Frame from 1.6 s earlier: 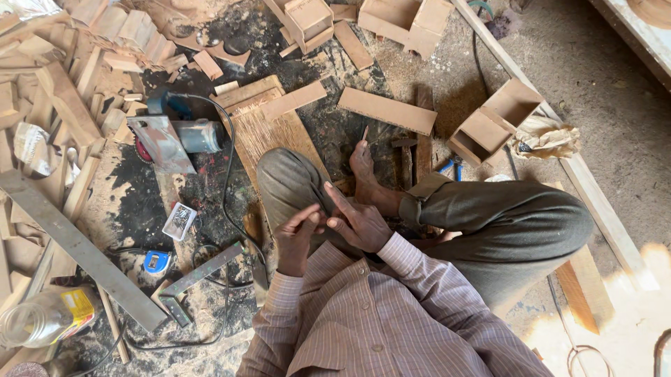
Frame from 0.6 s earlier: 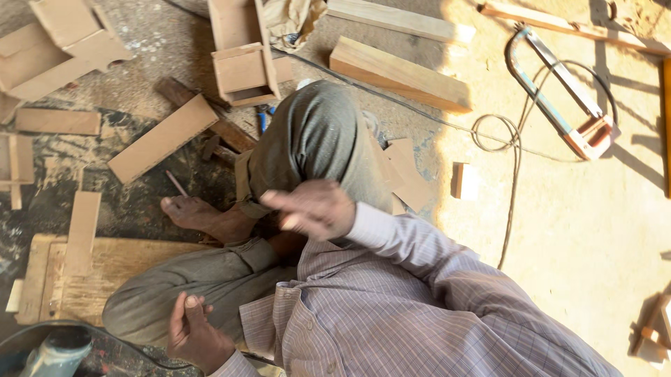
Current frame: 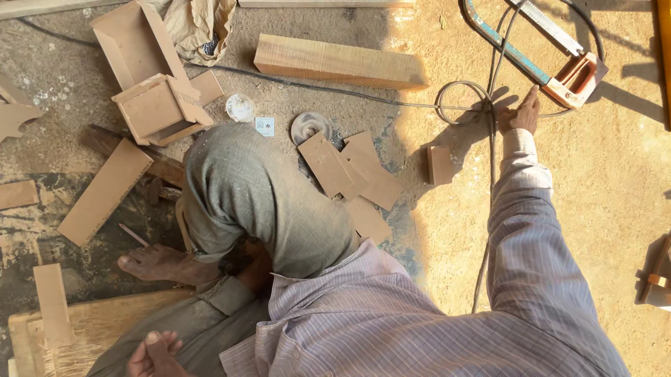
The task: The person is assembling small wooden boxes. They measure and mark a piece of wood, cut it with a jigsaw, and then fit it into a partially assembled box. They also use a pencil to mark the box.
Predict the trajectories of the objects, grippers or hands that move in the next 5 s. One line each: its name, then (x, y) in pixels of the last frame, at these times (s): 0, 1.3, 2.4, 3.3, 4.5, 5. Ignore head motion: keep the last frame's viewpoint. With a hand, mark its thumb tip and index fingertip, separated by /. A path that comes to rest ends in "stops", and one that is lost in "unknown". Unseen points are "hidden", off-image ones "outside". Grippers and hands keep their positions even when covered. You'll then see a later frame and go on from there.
blue hacksaw with red handle: (529, 47) (604, 48) hidden outside outside outside
small flat MDF workpiece: (52, 305) (52, 305) (52, 305) (18, 310) (31, 288) (33, 287)
left hand: (151, 335)/(155, 340) (149, 315)/(155, 316) (141, 322)/(150, 313) (29, 312)/outside (39, 298)/(8, 304) (38, 298)/(9, 304)
right hand: (507, 102)/(545, 69) (616, 54)/(644, 50) unknown

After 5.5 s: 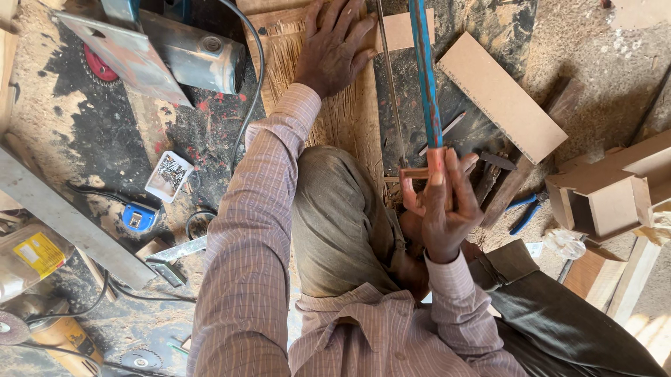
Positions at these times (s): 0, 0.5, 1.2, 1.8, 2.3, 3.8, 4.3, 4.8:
blue hacksaw with red handle: (426, 84) (426, 91) (424, 82) (421, 79) (423, 106) (419, 49) (426, 87) (422, 109)
left hand: (376, 50)/(372, 13) (380, 48)/(374, 12) (378, 53)/(374, 17) (380, 58)/(371, 14) (381, 60)/(373, 15) (382, 63)/(375, 20) stops
right hand: (440, 174)/(452, 151) (441, 180)/(452, 158) (426, 169)/(438, 147) (427, 173)/(435, 154) (431, 199)/(438, 178) (422, 139)/(427, 123) (432, 189)/(433, 170) (430, 208)/(436, 186)

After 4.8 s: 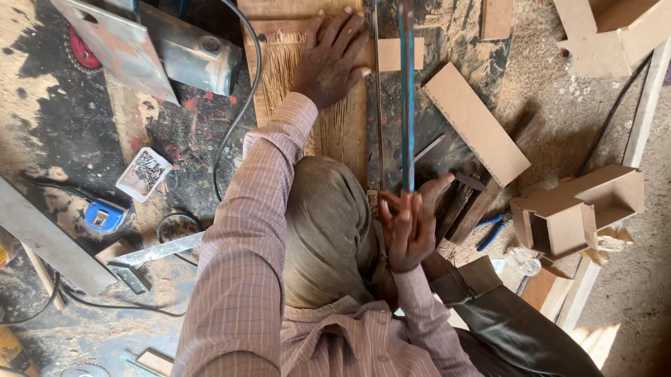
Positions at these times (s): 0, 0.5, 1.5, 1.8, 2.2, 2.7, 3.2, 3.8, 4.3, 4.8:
blue hacksaw with red handle: (406, 115) (416, 54) (409, 62) (410, 65) (410, 69) (411, 58) (409, 102) (408, 114) (410, 86) (404, 47)
right hand: (408, 209)/(415, 189) (422, 135)/(432, 110) (418, 167)/(427, 146) (419, 170)/(426, 149) (418, 176)/(425, 156) (412, 147)/(410, 133) (413, 197)/(411, 182) (408, 219)/(419, 199) (407, 179)/(405, 166) (407, 130)/(409, 114)

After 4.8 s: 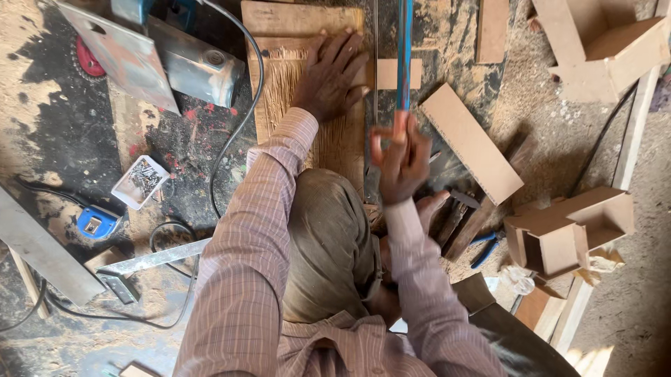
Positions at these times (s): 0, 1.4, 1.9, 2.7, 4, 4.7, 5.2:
blue hacksaw with red handle: (403, 65) (405, 106) (404, 66) (405, 59) (400, 59) (409, 61) (409, 80)
left hand: (370, 91)/(365, 51) (368, 91)/(366, 53) (368, 91)/(366, 51) (367, 93)/(369, 55) (364, 93)/(369, 53) (370, 79)/(371, 42) (370, 77)/(373, 42)
right hand: (404, 144)/(407, 128) (402, 204)/(411, 188) (403, 155)/(408, 139) (405, 138)/(413, 118) (401, 143)/(407, 123) (408, 144)/(414, 127) (408, 171)/(410, 156)

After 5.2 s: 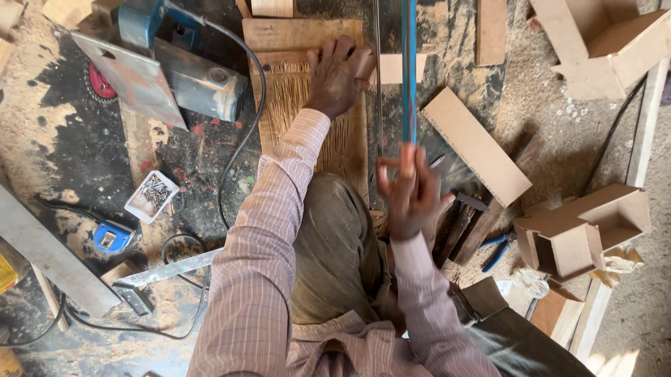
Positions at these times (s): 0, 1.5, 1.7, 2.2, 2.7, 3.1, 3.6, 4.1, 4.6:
blue hacksaw with red handle: (408, 82) (407, 78) (409, 120) (407, 105) (404, 71) (402, 67) (404, 98) (406, 122) (406, 120)
right hand: (410, 172)/(412, 157) (415, 162)/(412, 147) (417, 219)/(420, 203) (414, 202)/(419, 180) (413, 159)/(412, 144) (410, 141)/(411, 127) (411, 192)/(410, 179) (414, 214)/(416, 194) (414, 218)/(417, 199)

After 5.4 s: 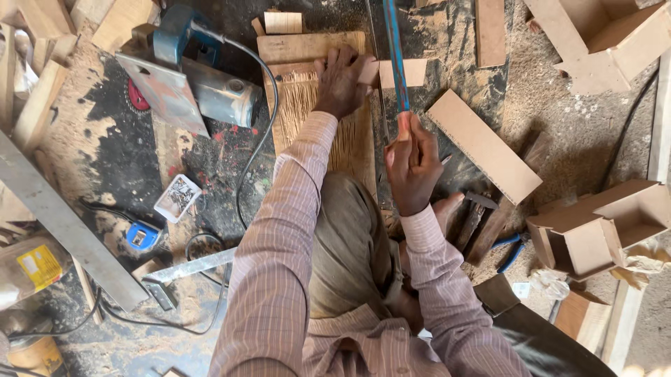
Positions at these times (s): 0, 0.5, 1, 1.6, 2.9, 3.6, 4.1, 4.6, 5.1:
blue hacksaw with red handle: (396, 63) (395, 62) (396, 73) (399, 80) (403, 111) stops
small flat MDF workpiece: (370, 73) (369, 73) (369, 73) (367, 73) (421, 242) (449, 358) (454, 366) (459, 355) (462, 349)
left hand: (373, 82)/(376, 52) (372, 82)/(377, 52) (371, 87)/(374, 53) (374, 89)/(374, 55) (435, 272)/(433, 224) outside/(471, 338) outside/(468, 354) outside/(478, 360) outside/(475, 356)
right hand: (405, 146)/(411, 130) (405, 143)/(410, 127) (412, 162)/(413, 146) (412, 162)/(417, 144) (436, 257)/(447, 249) (460, 358)/(478, 333) (457, 358)/(478, 343) (468, 341)/(484, 325) (466, 331)/(477, 320)

